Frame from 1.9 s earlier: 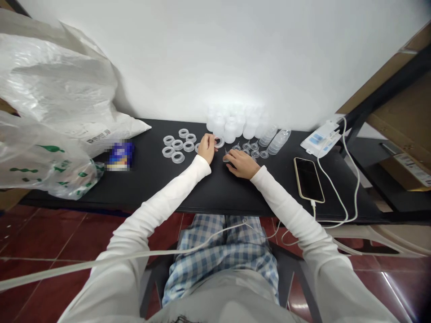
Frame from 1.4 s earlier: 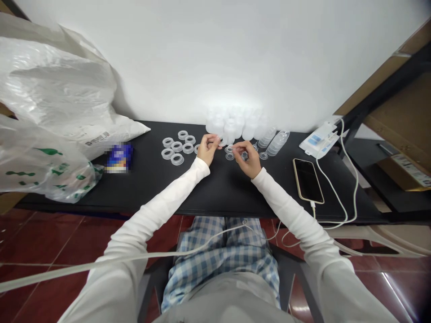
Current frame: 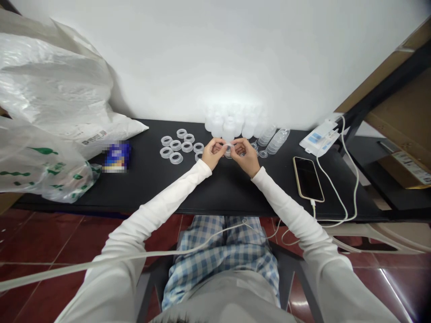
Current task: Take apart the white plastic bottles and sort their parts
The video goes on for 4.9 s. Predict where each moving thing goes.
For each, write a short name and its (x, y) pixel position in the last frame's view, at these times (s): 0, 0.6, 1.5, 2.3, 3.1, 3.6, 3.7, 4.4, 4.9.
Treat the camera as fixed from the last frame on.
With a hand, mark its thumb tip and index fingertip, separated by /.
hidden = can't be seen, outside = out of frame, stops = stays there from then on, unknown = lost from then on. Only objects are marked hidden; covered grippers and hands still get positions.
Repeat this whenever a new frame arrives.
right hand: (228, 148)/(232, 145) (227, 147)/(231, 145) (232, 142)/(231, 138) (229, 144)/(230, 141) (227, 146)/(227, 139) (228, 144)/(226, 141) (228, 143)/(226, 141) (227, 146)/(226, 139) (226, 151)/(231, 135)

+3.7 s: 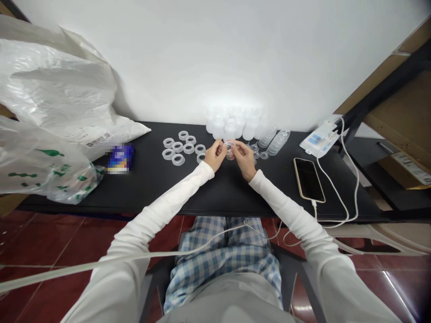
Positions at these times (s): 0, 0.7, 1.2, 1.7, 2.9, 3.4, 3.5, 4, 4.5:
translucent screw ring: (229, 143) (229, 143) (227, 145) (240, 142) (241, 136) (236, 141) (235, 144) (233, 144) (235, 147)
clear silicone nipple: (230, 146) (230, 146) (231, 146) (245, 142) (246, 136) (242, 141) (240, 144) (238, 144) (240, 147)
white plastic bottle body: (230, 128) (230, 128) (230, 128) (230, 128) (227, 139) (219, 143) (216, 145) stops
left hand: (231, 145)/(222, 152) (233, 149)/(223, 149) (227, 145)/(225, 145) (226, 137)/(217, 126) (228, 146)/(228, 133) (224, 146)/(225, 136) (221, 141)/(224, 137) (214, 133)/(219, 140) (218, 136)/(223, 141)
right hand: (230, 145)/(228, 143) (229, 147)/(227, 140) (228, 152)/(232, 136) (240, 138)/(242, 139) (244, 138)/(246, 133) (240, 144)/(241, 141) (239, 145)/(238, 144) (236, 146)/(235, 140) (235, 148)/(236, 137)

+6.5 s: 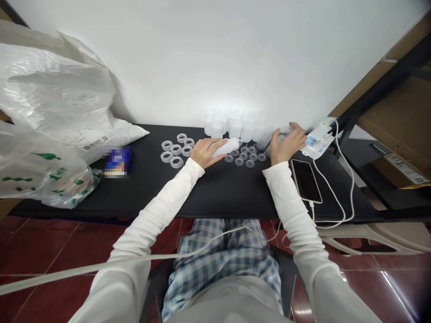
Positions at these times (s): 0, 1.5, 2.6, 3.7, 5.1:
translucent screw ring: (236, 144) (238, 150) (159, 112) (172, 112) (172, 112)
white plastic bottle body: (223, 148) (223, 152) (165, 125) (177, 126) (177, 126)
clear dome cap: (284, 133) (244, 149) (157, 107) (170, 107) (170, 107)
translucent screw ring: (182, 137) (182, 137) (182, 137) hidden (233, 145)
left hand: (225, 155)/(225, 141) (229, 156)/(229, 143) (172, 126)/(160, 119) (191, 140)/(187, 140) (233, 148)/(231, 146)
right hand: (278, 129)/(288, 124) (246, 138)/(244, 148) (220, 161)/(224, 164) (227, 153)/(225, 152) (233, 147)/(237, 142)

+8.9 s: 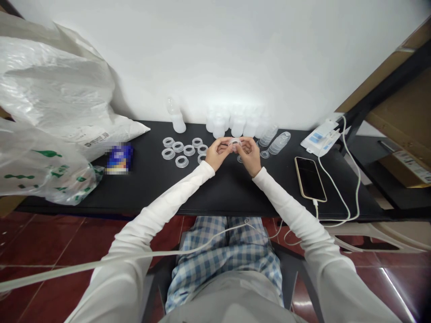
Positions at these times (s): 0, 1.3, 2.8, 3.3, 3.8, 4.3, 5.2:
translucent screw ring: (235, 142) (235, 143) (230, 143) (234, 144) (239, 141) (243, 136) (233, 148)
clear silicone nipple: (235, 145) (235, 146) (232, 144) (238, 143) (245, 141) (248, 136) (238, 148)
white plastic bottle body: (219, 127) (219, 127) (219, 127) (219, 127) (219, 124) (224, 138) (216, 146)
left hand: (234, 146)/(231, 140) (235, 146)/(231, 143) (229, 143)/(226, 140) (223, 142)/(223, 135) (222, 132)/(212, 126) (220, 144)/(221, 132) (209, 128)/(211, 142)
right hand: (235, 144)/(238, 141) (230, 147)/(238, 143) (233, 146)/(238, 136) (238, 141)/(239, 142) (243, 138)/(246, 136) (247, 138)/(248, 133) (239, 151)/(234, 156)

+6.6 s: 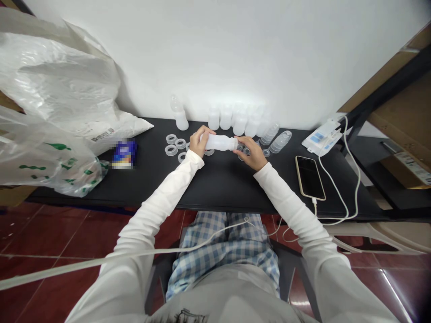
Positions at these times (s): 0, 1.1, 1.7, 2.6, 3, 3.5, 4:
translucent screw ring: (234, 144) (235, 146) (237, 152) (240, 155) (238, 148) (249, 151) (241, 140)
clear silicone nipple: (240, 144) (240, 147) (242, 152) hidden hidden hidden (247, 138)
white plastic bottle body: (218, 143) (219, 145) (219, 152) (223, 151) (223, 146) (234, 151) (226, 143)
left hand: (208, 129)/(214, 136) (210, 127)/(214, 141) (207, 148)/(215, 142) (214, 141)/(221, 143) (213, 130)/(219, 142) (234, 159)/(237, 148) (227, 147)/(223, 138)
right hand: (233, 152)/(232, 139) (235, 153)/(233, 140) (237, 155)/(232, 148) (241, 147)/(238, 156) (231, 152)/(233, 139) (253, 139)/(247, 146) (279, 126)/(288, 122)

